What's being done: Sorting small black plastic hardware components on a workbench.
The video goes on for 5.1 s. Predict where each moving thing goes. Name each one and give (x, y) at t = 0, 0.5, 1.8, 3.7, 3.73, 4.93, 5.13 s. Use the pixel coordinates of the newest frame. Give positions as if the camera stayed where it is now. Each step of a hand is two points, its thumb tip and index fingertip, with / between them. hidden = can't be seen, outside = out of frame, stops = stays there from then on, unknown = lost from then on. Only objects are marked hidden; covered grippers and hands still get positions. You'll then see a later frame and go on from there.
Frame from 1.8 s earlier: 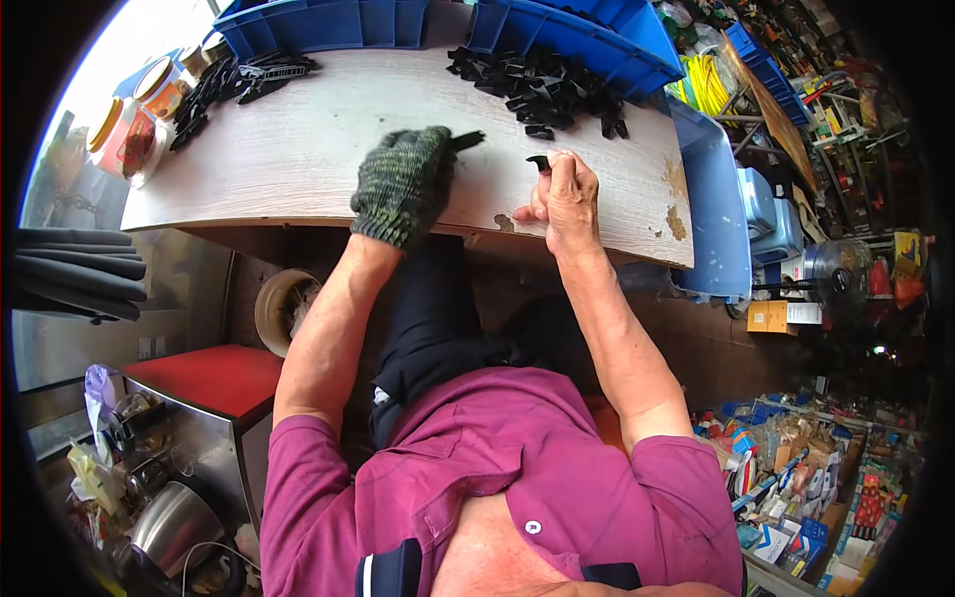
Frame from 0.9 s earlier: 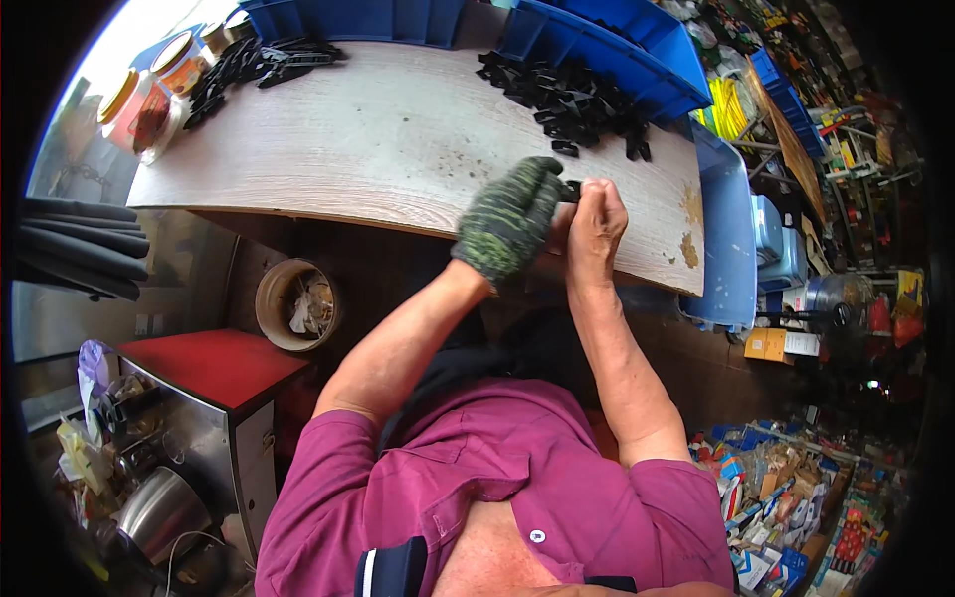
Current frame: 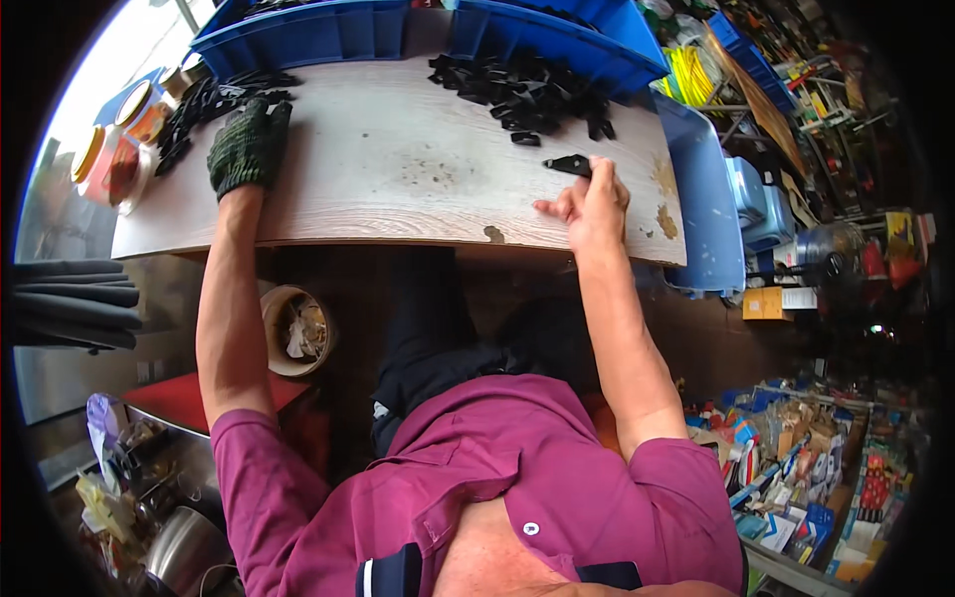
long black plastic clip body: hidden (408, 139) (414, 146) (544, 191) (542, 188) (673, 178) (673, 178)
small black plastic cap: hidden hidden (534, 166) (557, 186) (562, 185) hidden hidden
left hand: (279, 110)/(265, 106) (385, 154)/(395, 127) (527, 178)/(531, 154) (522, 178)/(514, 147) (503, 170)/(495, 138) (367, 125)/(347, 113) (417, 145)/(414, 121)
right hand: (601, 154)/(593, 185) (630, 138)/(637, 142) (537, 159)/(525, 185) (572, 167)/(565, 190) (572, 167)/(565, 193) (580, 122)/(595, 133) (593, 128)/(594, 142)

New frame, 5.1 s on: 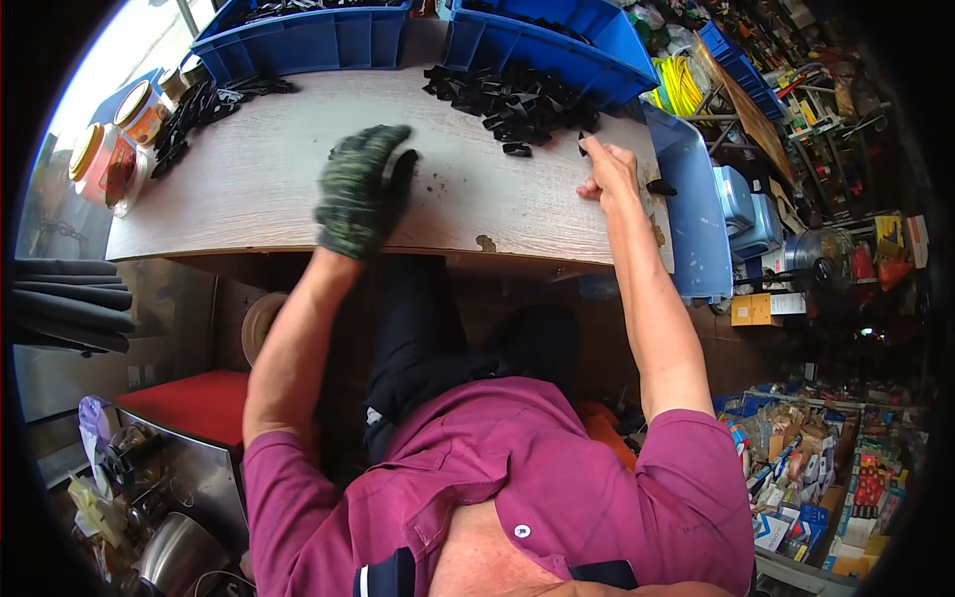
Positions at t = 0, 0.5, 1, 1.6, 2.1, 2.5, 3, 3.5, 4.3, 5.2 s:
long black plastic clip body: (359, 137) (356, 142) (356, 142) (393, 145) (508, 195) (509, 194) (510, 194) (502, 191) (509, 197) (657, 168)
small black plastic cap: (583, 145) (515, 178) (503, 188) (517, 178) (525, 184) (528, 186) (532, 189) (526, 185) (532, 188) (659, 181)
bunch of black plastic clip bodies: (206, 104) (206, 104) (206, 104) (206, 104) (206, 104) (206, 104) (212, 103) (233, 99) (288, 104) (288, 104)
long black plastic clip body: hidden hidden hidden hidden hidden hidden hidden hidden (276, 150) (411, 163)
left hand: (410, 154)/(408, 131) (506, 184)/(510, 157) (486, 173)/(479, 159) (383, 152)/(377, 148) (489, 194)/(493, 179) (530, 193)/(520, 164) (216, 112)/(181, 104) (226, 121)/(227, 104) (262, 165)/(267, 140) (403, 169)/(401, 158)
right hand: (582, 138)/(583, 152) (522, 173)/(507, 190) (507, 174)/(503, 192) (532, 162)/(521, 186) (542, 168)/(527, 189) (550, 174)/(545, 191) (546, 169)/(533, 192) (540, 165)/(524, 181) (547, 170)/(537, 190) (677, 169)/(665, 184)

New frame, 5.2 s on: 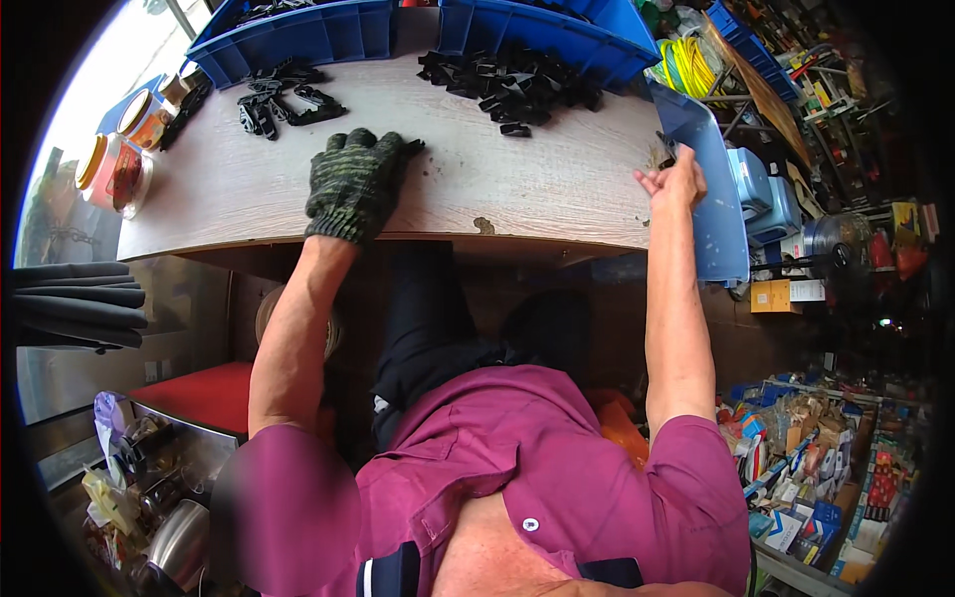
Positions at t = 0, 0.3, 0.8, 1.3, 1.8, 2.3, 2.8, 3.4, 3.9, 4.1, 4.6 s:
long black plastic clip body: (407, 149) (431, 143) (431, 143) (431, 143) (417, 150) (417, 150) (430, 143) (521, 175) (539, 172) (530, 171) (660, 146)
small black plastic cap: hidden hidden hidden (556, 140) (527, 151) (509, 158) (526, 162) (537, 163) (546, 167) (550, 168) hidden
left hand: (401, 156)/(398, 146) (425, 151)/(418, 141) (428, 150)/(416, 141) (424, 150)/(414, 134) (489, 173)/(481, 144) (499, 175)/(498, 162) (423, 147)/(408, 137) (507, 176)/(508, 161) (531, 164)/(518, 140) (460, 131)/(444, 108) (376, 143)/(364, 127)
right hand: (686, 147)/(674, 163) (566, 116)/(573, 127) (531, 116)/(550, 125) (550, 117)/(558, 126) (536, 137)/(542, 147) (518, 142)/(519, 159) (542, 141)/(528, 164) (556, 150)/(537, 161) (553, 159)/(548, 180) (566, 155)/(557, 181) (654, 147)/(656, 148)

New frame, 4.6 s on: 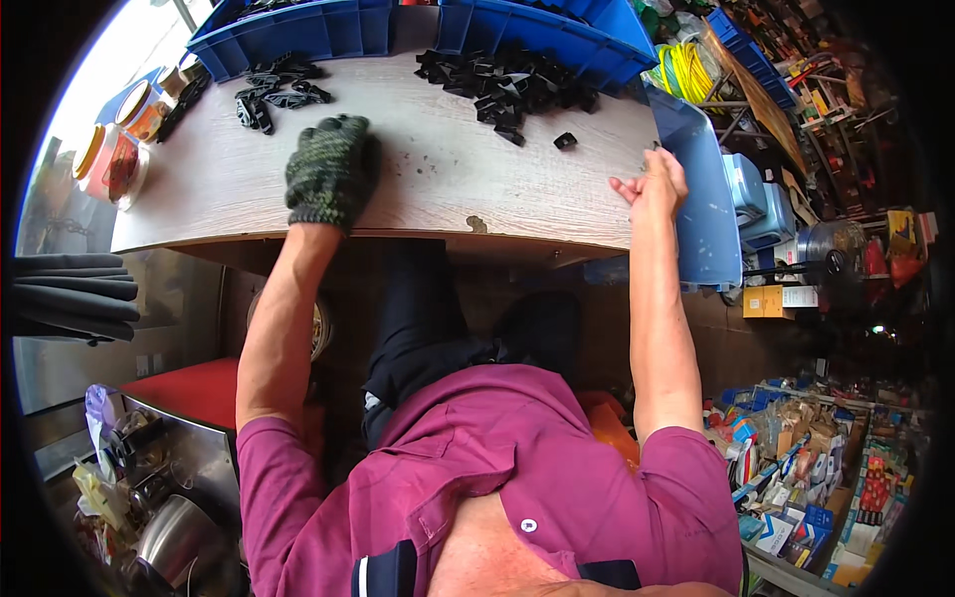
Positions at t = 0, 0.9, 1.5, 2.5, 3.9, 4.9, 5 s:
small black plastic cap: (566, 142) (569, 145) (510, 161) (529, 169) (652, 165) hidden hidden
long black plastic clip body: hidden (439, 139) (417, 151) (515, 180) (639, 156) hidden hidden
left hand: (372, 140)/(361, 124) (456, 167)/(443, 137) (505, 180)/(497, 170) (494, 185)/(496, 170) (296, 107)/(310, 80) (433, 154)/(420, 122) (449, 162)/(435, 130)
right hand: (650, 150)/(651, 152) (556, 135)/(565, 147) (510, 154)/(514, 174) (550, 154)/(536, 172) (664, 159)/(652, 182) (508, 132)/(524, 135) (510, 132)/(525, 139)

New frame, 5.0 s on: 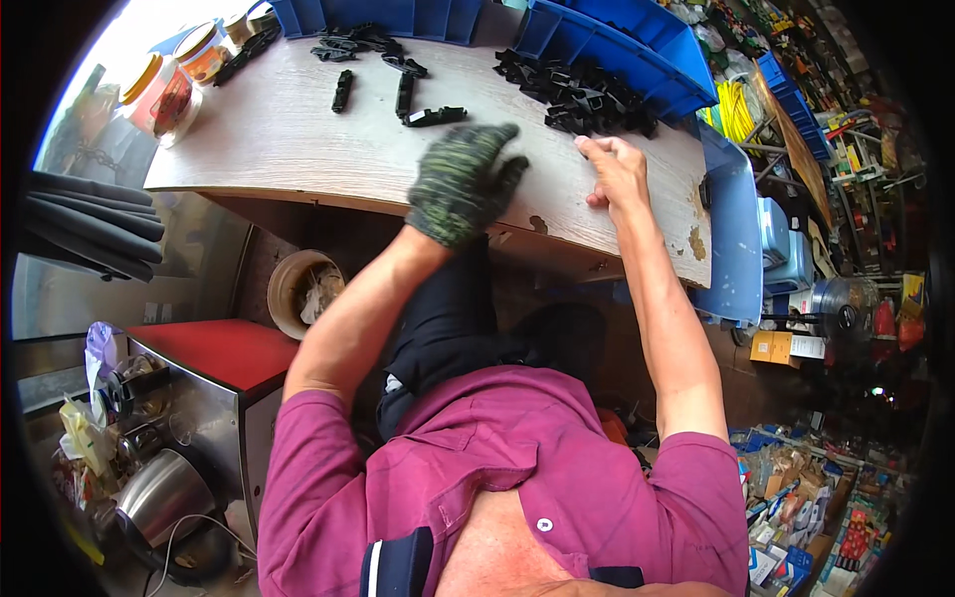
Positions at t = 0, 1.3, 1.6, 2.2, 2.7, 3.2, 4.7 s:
long black plastic clip body: (434, 116) (541, 161) (580, 181) (596, 182) (702, 182) hidden hidden
long black plastic clip body: (404, 94) (404, 94) (404, 94) (404, 94) (423, 103) (436, 109) (435, 125)
left hand: (520, 159)/(512, 126) (522, 171)/(523, 155) (561, 182)/(564, 169) (581, 179)/(578, 158) (416, 105)/(400, 84) (429, 135)/(435, 114) (530, 154)/(523, 131)
right hand: (575, 142)/(586, 151) (604, 157)/(587, 178) (609, 162)/(584, 170) (608, 170)/(597, 189) (705, 179)/(699, 192) (575, 131)/(584, 133) (558, 155)/(549, 167)

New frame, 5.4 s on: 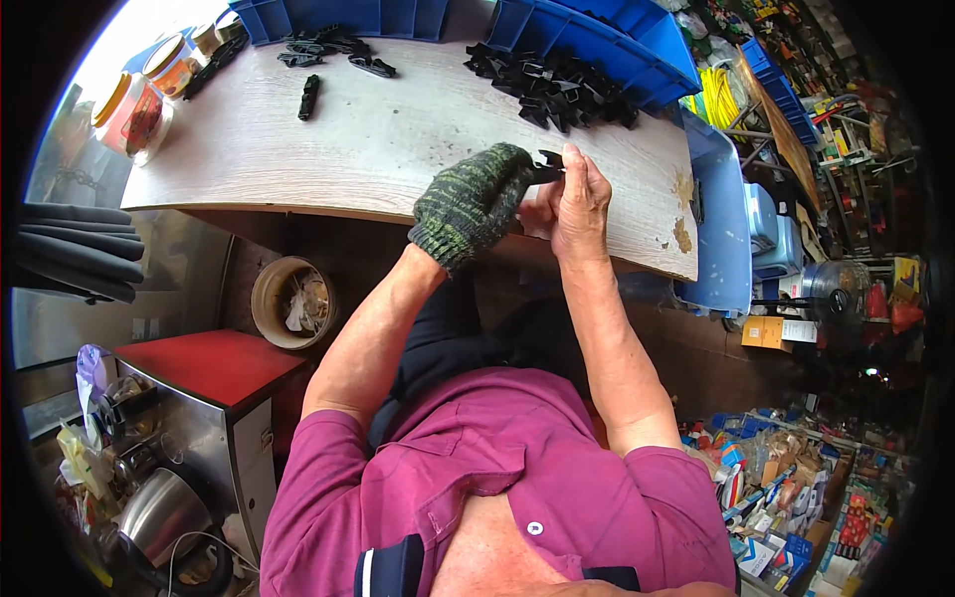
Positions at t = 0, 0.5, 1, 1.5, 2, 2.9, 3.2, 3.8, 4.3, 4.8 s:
long black plastic clip body: (540, 175) (558, 170) (679, 178) hidden hidden hidden hidden hidden hidden hidden
small black plastic cap: (552, 158) (636, 175) (686, 190) hidden hidden hidden hidden hidden hidden hidden
long black plastic clip body: (309, 97) (309, 97) (327, 87) (435, 127) (443, 117) (469, 128) (477, 131) (537, 165) (541, 167) (548, 167)
small black plastic cap: hidden hidden hidden hidden (542, 122) (526, 155) (546, 153) (556, 159) stops
left hand: (519, 177)/(522, 160) (552, 176)/(549, 151) (316, 96)/(302, 97) (433, 129)/(426, 109) (502, 167)/(499, 142) (456, 121)/(457, 92) (458, 128)/(456, 111) (517, 165)/(519, 150) (516, 163)/(520, 154) (531, 163)/(533, 149)
right hand: (572, 144)/(556, 170) (574, 153)/(567, 176) (704, 175)/(691, 183) (555, 128)/(561, 130) (543, 129)/(549, 131) (540, 146)/(534, 164) (563, 140)/(553, 166) (577, 145)/(564, 172) (578, 147)/(565, 172) (576, 152)/(569, 175)

